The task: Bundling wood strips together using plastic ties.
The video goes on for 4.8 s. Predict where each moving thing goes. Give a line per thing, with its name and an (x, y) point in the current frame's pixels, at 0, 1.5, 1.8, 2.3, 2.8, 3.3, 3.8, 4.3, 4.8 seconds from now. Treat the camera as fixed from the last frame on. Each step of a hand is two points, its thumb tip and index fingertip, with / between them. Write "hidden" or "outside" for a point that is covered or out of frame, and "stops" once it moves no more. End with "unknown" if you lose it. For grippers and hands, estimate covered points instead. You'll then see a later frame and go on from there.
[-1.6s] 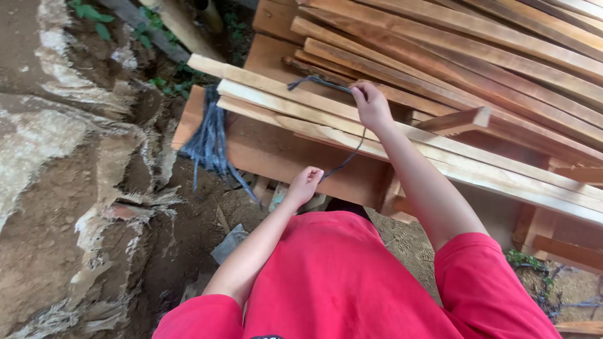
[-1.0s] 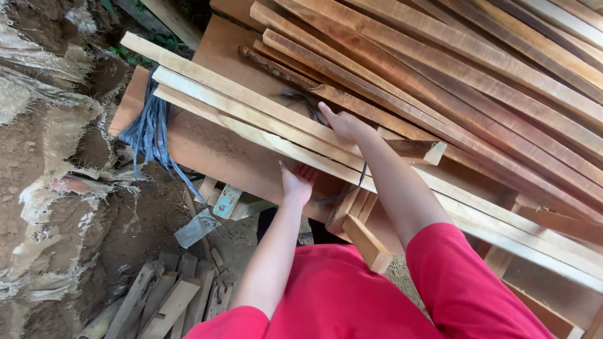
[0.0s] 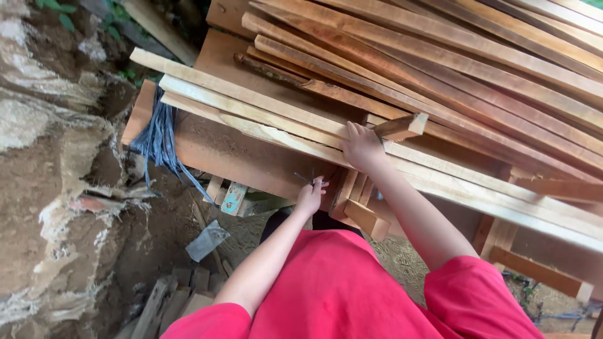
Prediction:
dark blue-grey plastic tie: (325, 181) (375, 144) (371, 143) (368, 149) (335, 164) (350, 142) (345, 150) (335, 144) (339, 163)
left hand: (318, 180)/(324, 178) (324, 185)/(323, 192) (317, 185)/(320, 195) (318, 188)/(318, 196) (339, 164)/(333, 166) (330, 161)/(330, 164) (333, 161)/(330, 162) (340, 158)/(342, 154) (337, 157)/(340, 154)
right hand: (340, 141)/(348, 123) (383, 150)/(382, 155) (379, 153)/(381, 154) (374, 156)/(373, 161) (354, 130)/(347, 136) (350, 148)/(348, 156) (346, 159)/(347, 169) (360, 131)/(345, 132) (344, 147)/(340, 137)

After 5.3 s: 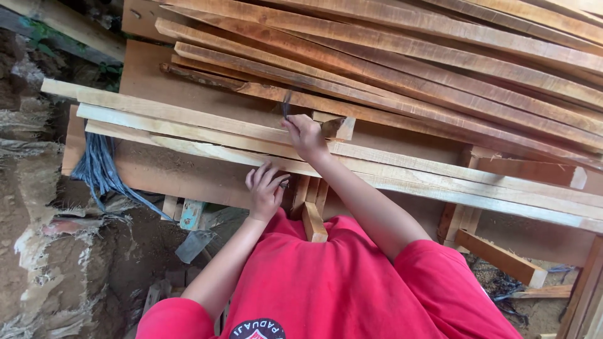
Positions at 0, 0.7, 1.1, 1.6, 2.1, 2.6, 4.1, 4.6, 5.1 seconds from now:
dark blue-grey plastic tie: (285, 113) (276, 145) (274, 148) (281, 119) (287, 136) (283, 135) (280, 139) (278, 138) (283, 144)
left hand: (282, 183)/(291, 177) (283, 158)/(287, 161) (285, 159)/(285, 164) (289, 149)/(284, 159) (293, 120)/(288, 128) (284, 130)/(278, 131) (281, 134)/(278, 132) stops
right hand: (285, 123)/(284, 126) (280, 138)/(273, 141) (290, 140)/(283, 136) (288, 126)/(285, 127) (285, 136)/(286, 136) (286, 128)/(291, 138) (286, 134)/(294, 129) (291, 137)/(285, 137) (290, 140)/(286, 143)

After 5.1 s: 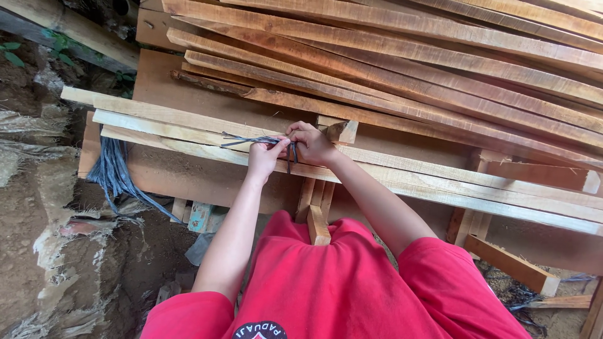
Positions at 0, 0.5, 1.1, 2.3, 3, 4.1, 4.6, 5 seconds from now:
dark blue-grey plastic tie: (289, 147) (290, 148) (288, 147) (285, 151) (292, 156) (280, 137) (292, 143) (282, 127)
left hand: (288, 140)/(286, 139) (286, 139)/(284, 138) (285, 137)/(283, 137) (294, 145)/(295, 143) (297, 141)/(294, 139) (286, 134)/(291, 139) (294, 144)/(296, 153) (288, 132)/(288, 150)
right hand: (297, 143)/(292, 147) (296, 146)/(291, 149) (294, 150)/(291, 148) (295, 121)/(294, 126) (293, 123)/(293, 131) (290, 117)/(293, 127) (292, 132)/(298, 132) (294, 134)/(296, 138)

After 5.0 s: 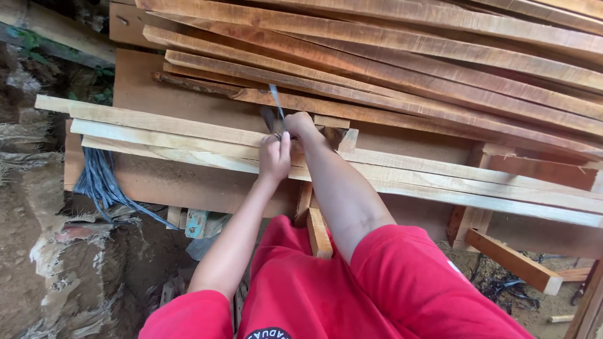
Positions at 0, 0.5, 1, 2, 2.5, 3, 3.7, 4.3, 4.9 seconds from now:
dark blue-grey plastic tie: (281, 124) (284, 131) (290, 139) (281, 137) (284, 143) (282, 136) (285, 123) (288, 127) (284, 128)
left hand: (290, 132)/(290, 151) (293, 133)/(293, 155) (298, 148)/(300, 159) (290, 143)/(291, 166) (292, 148)/(294, 164) (276, 135)/(286, 153) (284, 118)/(288, 111) (283, 126)/(281, 124) (280, 127)/(278, 126)
right hand: (293, 129)/(296, 132) (285, 127)/(292, 129) (282, 111)/(293, 120) (290, 123)/(294, 124) (288, 119)/(291, 130) (288, 119)/(289, 130) (285, 121)/(284, 123) (287, 119)/(286, 123) (287, 129)/(282, 122)

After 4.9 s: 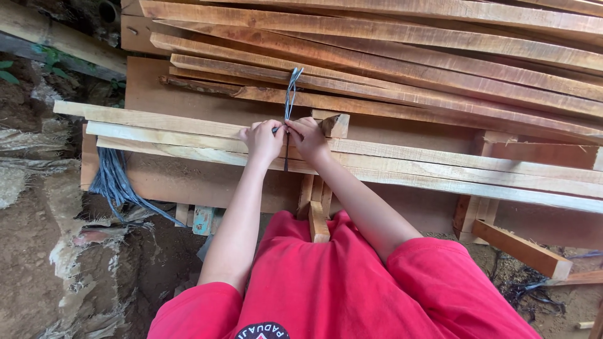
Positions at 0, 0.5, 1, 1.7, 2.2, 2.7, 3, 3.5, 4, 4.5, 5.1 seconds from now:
dark blue-grey plastic tie: (286, 129) (286, 126) (286, 131) (287, 143) (287, 141) (284, 158) (287, 144) (290, 137) stops
left hand: (283, 129)/(282, 128) (285, 130)/(284, 130) (286, 130)/(285, 131) (286, 129)/(284, 130) (288, 127)/(285, 125) (286, 120)/(283, 123) (285, 116)/(282, 120) (286, 110)/(283, 114) (287, 110)/(283, 114) (284, 109)/(282, 113) (286, 106)/(282, 109)
right hand: (289, 129)/(284, 123) (290, 126)/(284, 126) (293, 130)/(294, 132) (290, 136)/(293, 131) (290, 133)/(295, 135) (292, 131)/(294, 136) (291, 148)/(297, 151) (296, 139)/(298, 140) (295, 135)/(293, 136) (295, 138)/(293, 147) (294, 138)/(294, 145)

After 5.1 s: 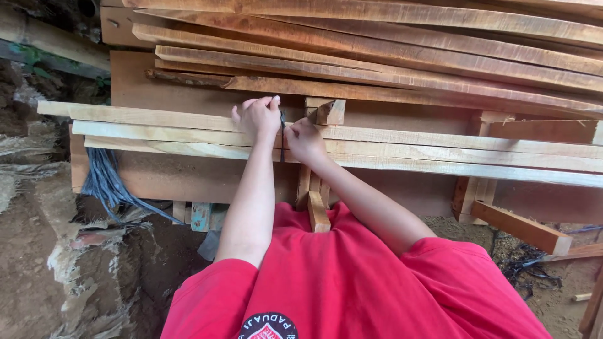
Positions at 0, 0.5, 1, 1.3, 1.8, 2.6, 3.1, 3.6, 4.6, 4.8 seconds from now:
dark blue-grey plastic tie: (283, 132) (291, 121) (291, 121) (291, 121) (291, 121) (291, 121) (291, 121) (291, 121) hidden hidden
dark blue-grey plastic tie: hidden hidden hidden hidden hidden hidden hidden (108, 183) (216, 156) (288, 168)
left hand: (277, 100)/(273, 103) (281, 104)/(271, 96) (320, 160)/(301, 130) (320, 154)/(301, 128) (318, 154)/(299, 127) (124, 194)/(124, 191) (107, 188)/(100, 183) (104, 189)/(103, 188) (189, 149)/(179, 139) (250, 150)/(246, 141)
right hand: (286, 132)/(288, 139) (320, 149)/(318, 139) (355, 159)/(381, 125) (354, 160)/(381, 125) (354, 158)/(379, 122) (161, 172)/(163, 154) (88, 190)/(88, 184) (101, 186)/(112, 179) (189, 133)/(194, 143) (269, 142)/(263, 147)

